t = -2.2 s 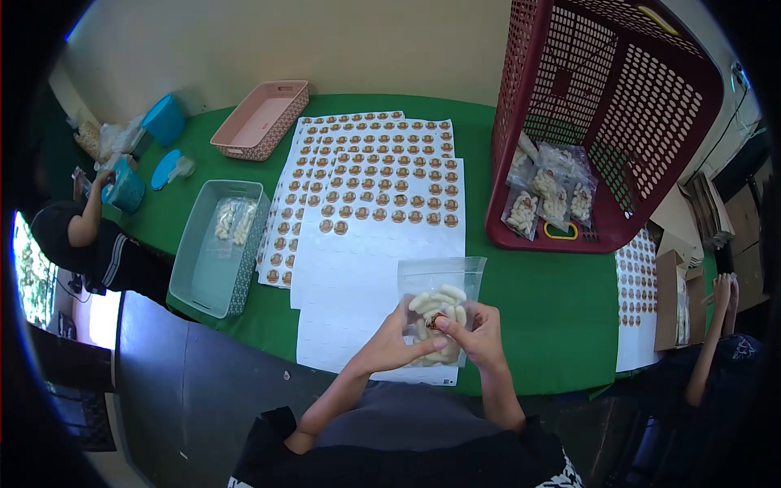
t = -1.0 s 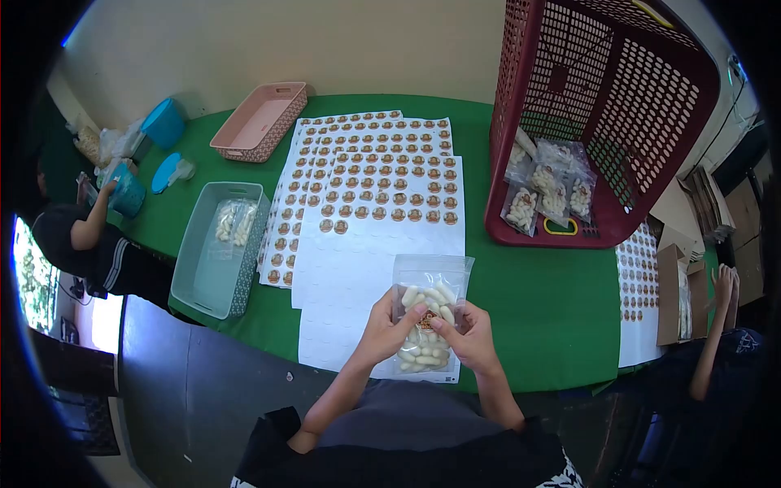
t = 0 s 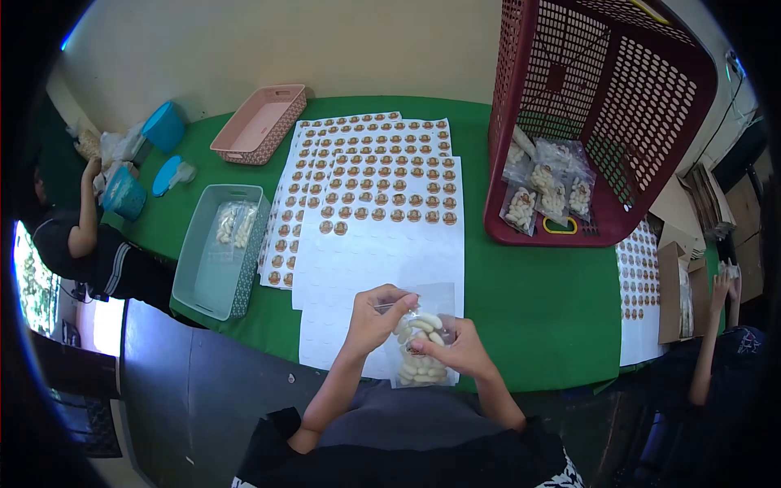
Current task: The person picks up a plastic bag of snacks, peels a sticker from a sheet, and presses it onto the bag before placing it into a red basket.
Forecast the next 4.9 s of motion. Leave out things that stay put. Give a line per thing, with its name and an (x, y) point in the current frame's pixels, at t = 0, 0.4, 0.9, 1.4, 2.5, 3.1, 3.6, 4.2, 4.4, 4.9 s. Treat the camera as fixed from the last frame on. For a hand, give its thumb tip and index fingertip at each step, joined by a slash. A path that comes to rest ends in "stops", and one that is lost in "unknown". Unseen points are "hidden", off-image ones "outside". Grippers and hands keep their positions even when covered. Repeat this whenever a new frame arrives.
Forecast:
clear zip bag of white snacks: (422, 342) (429, 351) (430, 351) (429, 341) (448, 325) (440, 299) (424, 335) (445, 331) (425, 317) (427, 302)
left hand: (414, 297)/(414, 301) (429, 312)/(429, 319) (427, 315)/(427, 318) (430, 319)/(427, 316) (423, 326)/(423, 324) (421, 315)/(409, 272) (416, 311)/(428, 306) (428, 316)/(430, 310) (412, 296)/(416, 293) (433, 327)/(423, 276)
right hand: (417, 343)/(418, 332) (434, 321)/(429, 314) (435, 319)/(435, 320) (444, 315)/(441, 311) (469, 294)/(466, 295) (471, 298)/(466, 294) (441, 315)/(445, 297) (458, 296)/(464, 298) (449, 314)/(457, 317) (426, 333)/(427, 311)

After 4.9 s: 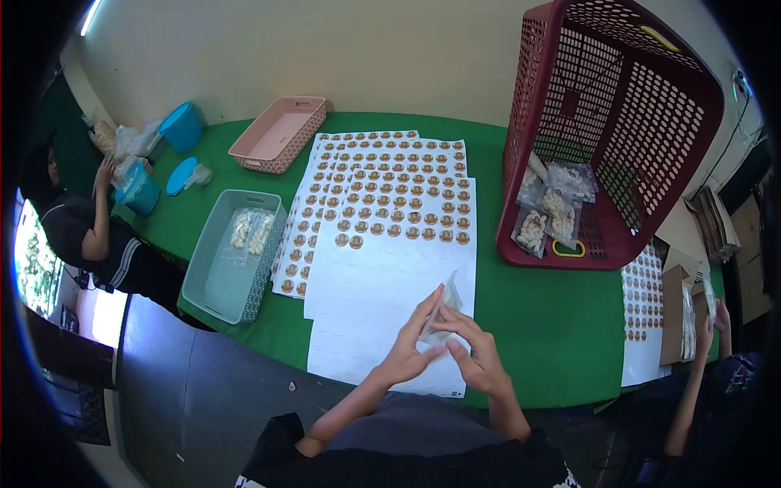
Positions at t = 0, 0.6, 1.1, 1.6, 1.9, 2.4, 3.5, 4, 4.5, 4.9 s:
clear zip bag of white snacks: (442, 317) (443, 329) (445, 329) (438, 316) (486, 262) (541, 220) stops
clear zip bag of white snacks: hidden hidden (237, 267) (237, 267) (237, 267) (237, 267) (233, 272) (213, 228) (413, 290) (418, 293)
round brown logo sticker: (356, 242) (356, 242) (356, 242) (356, 242) (356, 242) (356, 242) (407, 254) (496, 291) (426, 307) (429, 308)
left hand: (448, 340)/(441, 292) (434, 329)/(434, 325) (441, 335)/(441, 322) (438, 320)/(439, 310) (397, 296)/(390, 275) (331, 296)/(325, 286) (224, 260)/(215, 287) (227, 229)/(220, 221) (399, 288)/(409, 271) (410, 293)/(416, 274)
right hand: (441, 346)/(443, 326) (457, 321)/(460, 321) (479, 311)/(475, 302) (448, 329)/(447, 317) (487, 302)/(498, 284) (506, 256)/(539, 246) (411, 261)/(416, 245) (502, 291)/(503, 283) (440, 320)/(438, 312) (440, 322)/(437, 314)

